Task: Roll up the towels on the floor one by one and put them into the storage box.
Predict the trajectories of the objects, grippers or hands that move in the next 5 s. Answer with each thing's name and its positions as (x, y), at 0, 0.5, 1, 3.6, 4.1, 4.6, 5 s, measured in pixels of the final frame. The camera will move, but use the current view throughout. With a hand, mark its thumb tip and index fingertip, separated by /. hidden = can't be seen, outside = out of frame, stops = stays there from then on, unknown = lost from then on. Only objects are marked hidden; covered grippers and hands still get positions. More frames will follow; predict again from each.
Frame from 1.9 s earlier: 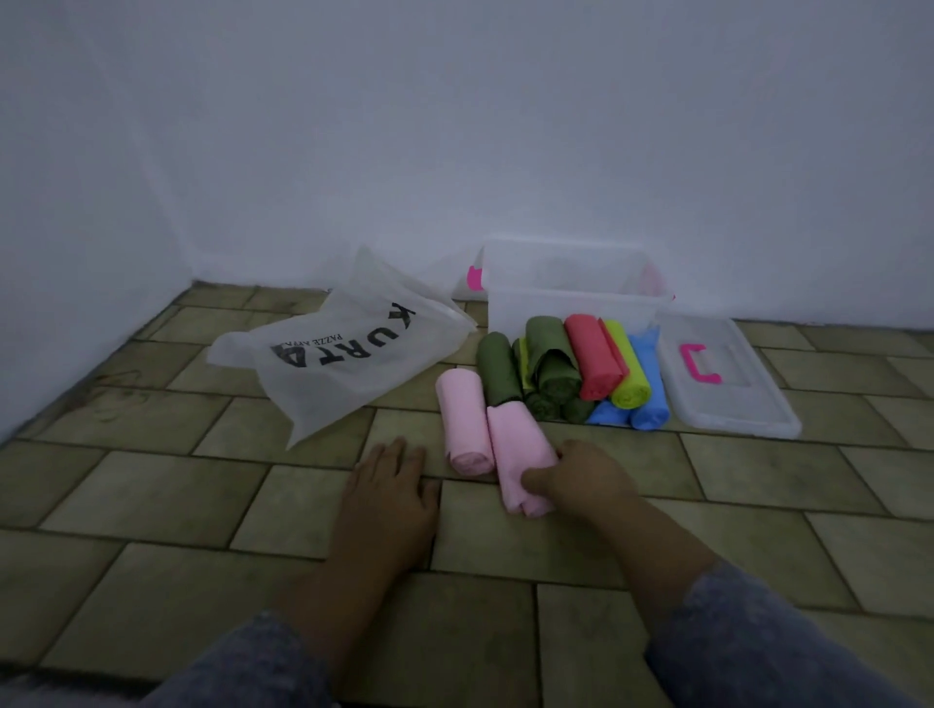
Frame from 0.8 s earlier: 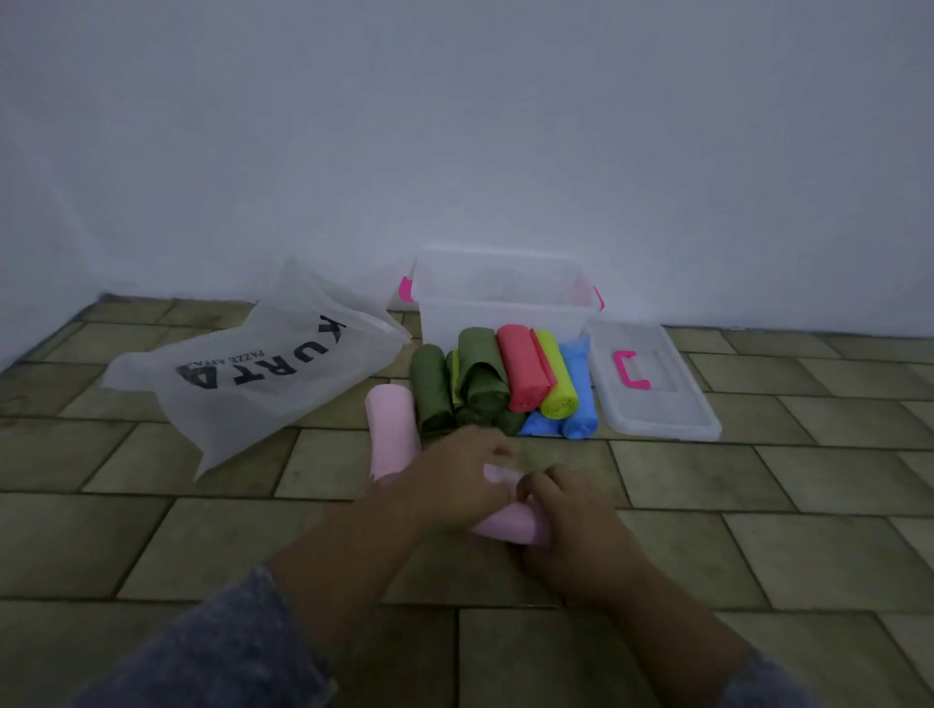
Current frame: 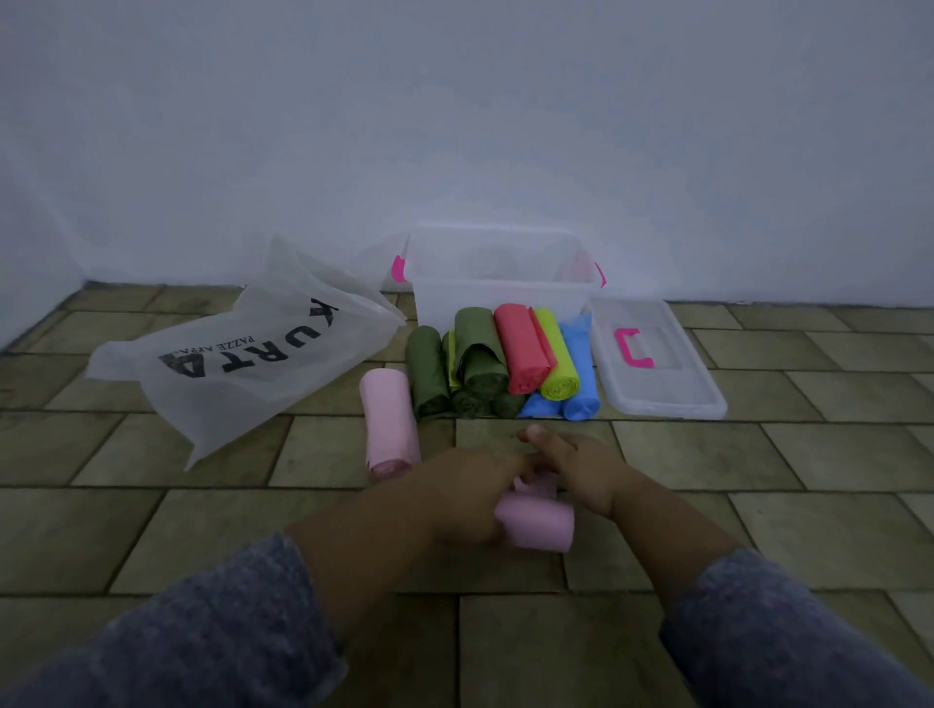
light pink towel roll: (522, 518) (517, 498) (516, 469) (438, 279) stops
light pink towel roll: (390, 422) (390, 422) (390, 422) (390, 422) (412, 449) (470, 464) (467, 464)
left hand: (512, 524)/(531, 469) (520, 482)/(506, 463) (506, 453)/(474, 419) (399, 262)/(389, 251) (391, 404)/(382, 411) (468, 425)/(473, 444) (429, 433)/(416, 376)
right hand: (526, 426)/(512, 452) (548, 469)/(537, 452) (518, 480)/(532, 455) (435, 245)/(439, 256) (428, 478)/(495, 460) (481, 490)/(474, 447) (506, 513)/(478, 486)

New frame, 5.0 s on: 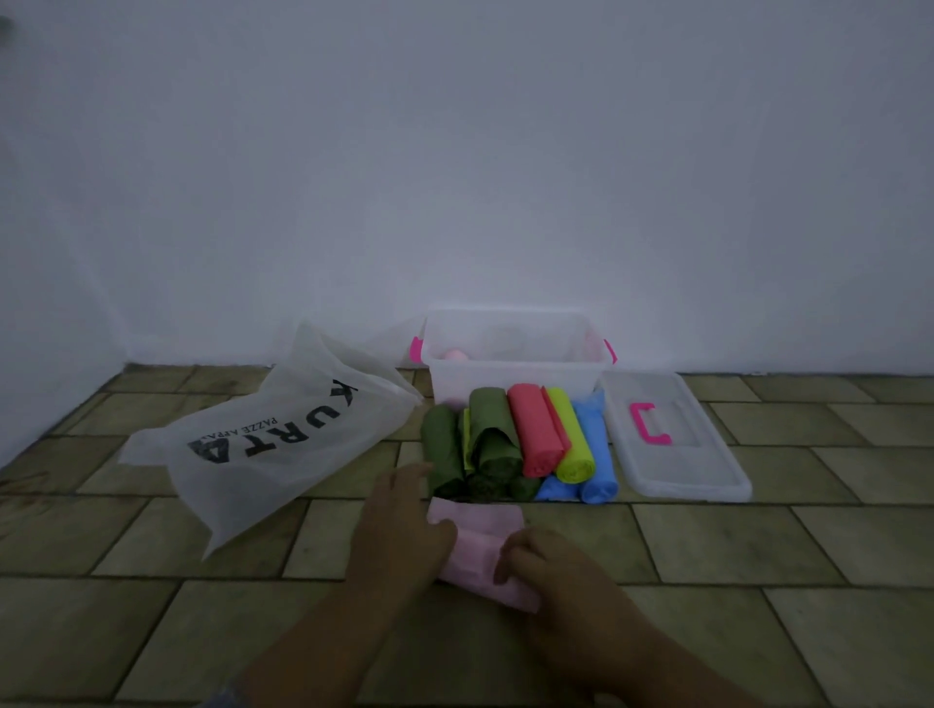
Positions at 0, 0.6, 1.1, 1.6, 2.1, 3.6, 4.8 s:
light pink towel roll: (483, 555) (498, 577) (497, 591) (500, 599) (495, 599) (492, 553) (473, 561)
left hand: (444, 522)/(431, 460) (499, 576)/(503, 536) (511, 612)/(504, 561) (503, 625)/(507, 572) (504, 576)/(497, 574) (479, 578)/(477, 546) (460, 496)/(455, 494)
right hand: (524, 613)/(494, 580) (515, 510)/(497, 512) (516, 510)/(501, 523) (514, 513)/(503, 516) (511, 517)/(501, 516) (501, 523)/(498, 498) (472, 558)/(488, 551)

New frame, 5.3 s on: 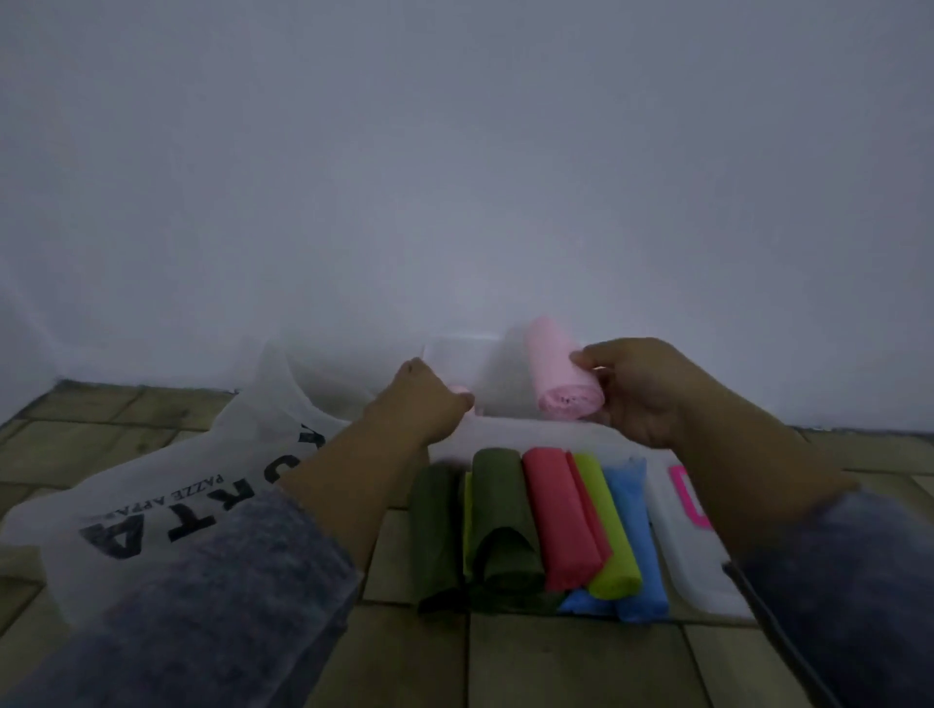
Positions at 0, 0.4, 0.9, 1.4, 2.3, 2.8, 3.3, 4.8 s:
light pink towel roll: (562, 371) (518, 388) (481, 403) stops
dark green towel roll: (504, 518) (504, 518) (504, 518) (504, 518) (504, 518) (515, 665) (409, 703) outside
red towel roll: (563, 517) (563, 517) (563, 517) (563, 517) (563, 517) (591, 677) (610, 649) (617, 687)
lime yellow towel roll: (607, 528) (607, 528) (607, 528) (607, 528) outside outside (646, 667) (681, 693)
left hand: (479, 393)/(440, 374) (471, 400)/(426, 363) (471, 397)/(437, 371) (458, 405)/(410, 369) outside/(375, 598) (530, 663)/(484, 583) outside/(369, 578) (448, 624)/(461, 641)

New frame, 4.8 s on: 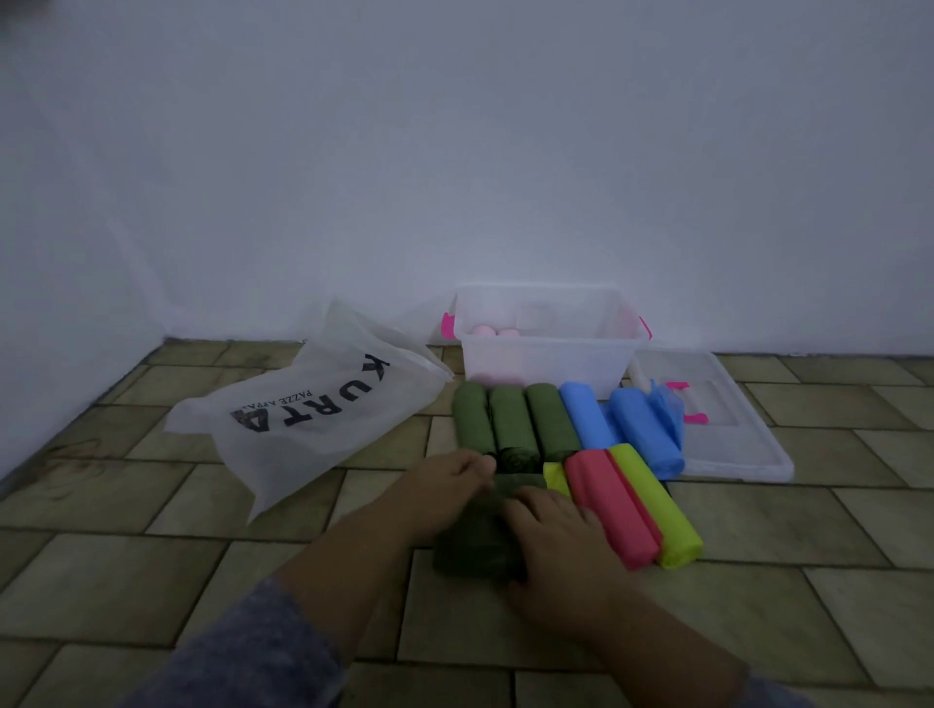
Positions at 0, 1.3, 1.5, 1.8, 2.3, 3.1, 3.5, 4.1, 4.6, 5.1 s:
dark green towel roll: (483, 536) (435, 540) (430, 537) (450, 560) (454, 565) (478, 575) (476, 545) (461, 530) (467, 532) (529, 389)
left hand: (490, 455)/(499, 473) (448, 451)/(444, 489) (443, 443)/(445, 480) (445, 457)/(453, 489) (452, 467)/(455, 505) (468, 596)/(457, 545) (466, 568)/(449, 525) (451, 512)/(438, 500) (457, 476)/(427, 462) (493, 323)/(480, 322)
right hand: (493, 568)/(488, 500) (397, 611)/(433, 481) (397, 592)/(435, 488) (417, 631)/(448, 553) (422, 650)/(453, 575) (490, 573)/(480, 545) (486, 539)/(479, 514) (479, 538)/(459, 487) (462, 539)/(475, 516) (543, 376)/(539, 366)

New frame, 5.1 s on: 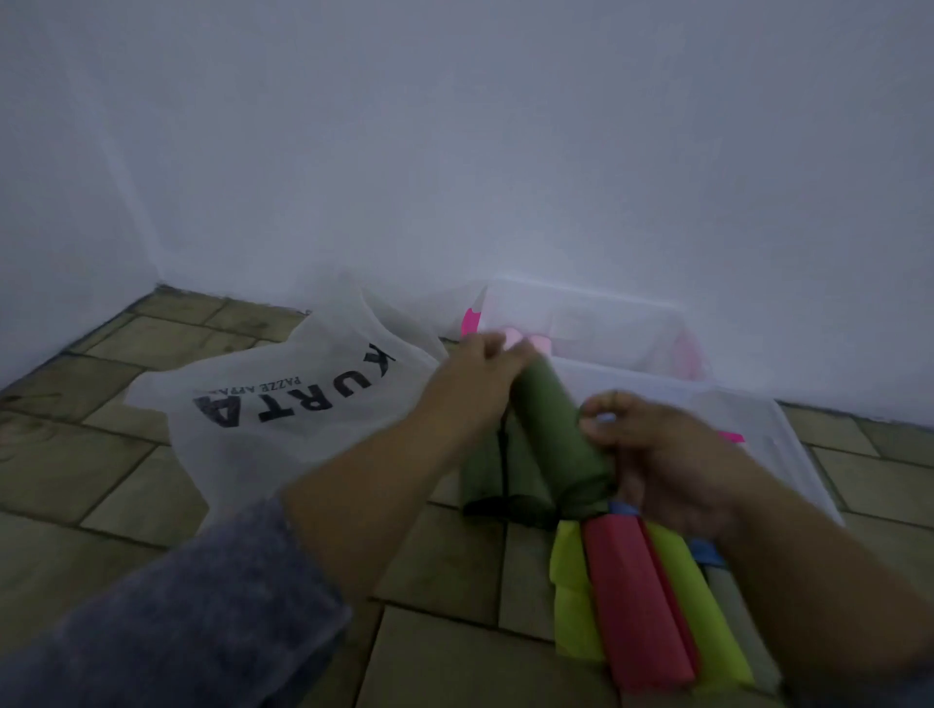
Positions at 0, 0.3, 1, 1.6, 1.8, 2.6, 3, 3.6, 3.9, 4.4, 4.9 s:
dark green towel roll: (558, 432) (605, 326) (562, 355) stops
red towel roll: (636, 601) (636, 601) (636, 601) (636, 601) (620, 600) (488, 629) (510, 653) (516, 618) (507, 629) (551, 561) (648, 332)
left hand: (527, 344)/(510, 335) (535, 338)/(494, 309) (531, 341)/(485, 299) (441, 571)/(424, 503) (442, 606)/(424, 503) (444, 607)/(426, 504) (475, 629)/(518, 592) (504, 605)/(485, 539) (501, 564)/(479, 536) (548, 475)/(539, 454) (550, 341)/(490, 294)
right hand: (584, 434)/(579, 416) (606, 325)/(612, 320) (574, 374)/(576, 376) (616, 493)/(636, 488) (612, 567)/(605, 548) (481, 667)/(504, 592) (526, 622)/(510, 602) (522, 612)/(520, 579) (515, 627)/(514, 608) (561, 581)/(555, 556) (651, 334)/(658, 327)

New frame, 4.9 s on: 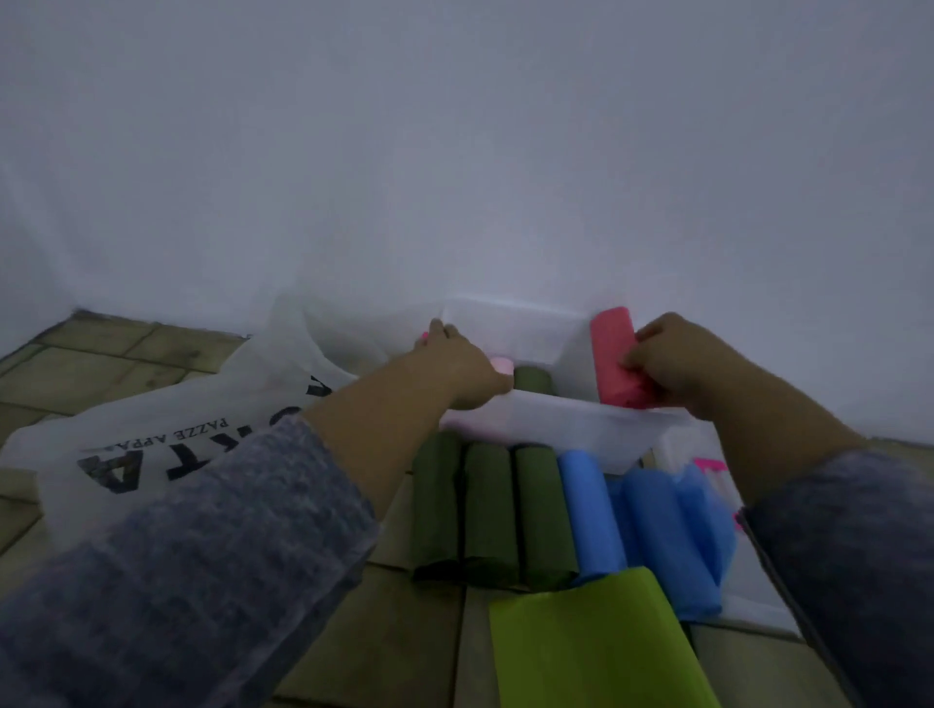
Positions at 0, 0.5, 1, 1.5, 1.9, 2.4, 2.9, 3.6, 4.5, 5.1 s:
red towel roll: (620, 358) (563, 383) (573, 388) stops
lime yellow towel roll: (613, 647) (613, 647) (613, 647) (625, 678) (605, 681) outside outside outside outside outside
left hand: (512, 370)/(446, 317) (510, 376)/(440, 321) (509, 374)/(439, 310) (397, 682)/(350, 562) (500, 662)/(474, 611) (474, 614)/(481, 603) (547, 628)/(512, 621) outside/(516, 690) outside outside
right hand: (624, 359)/(631, 350) (573, 406)/(573, 404) (582, 369)/(578, 363) (652, 662)/(682, 644) (610, 655)/(655, 600) outside outside outside/(537, 680) (543, 669)/(529, 622) (559, 682)/(536, 635)

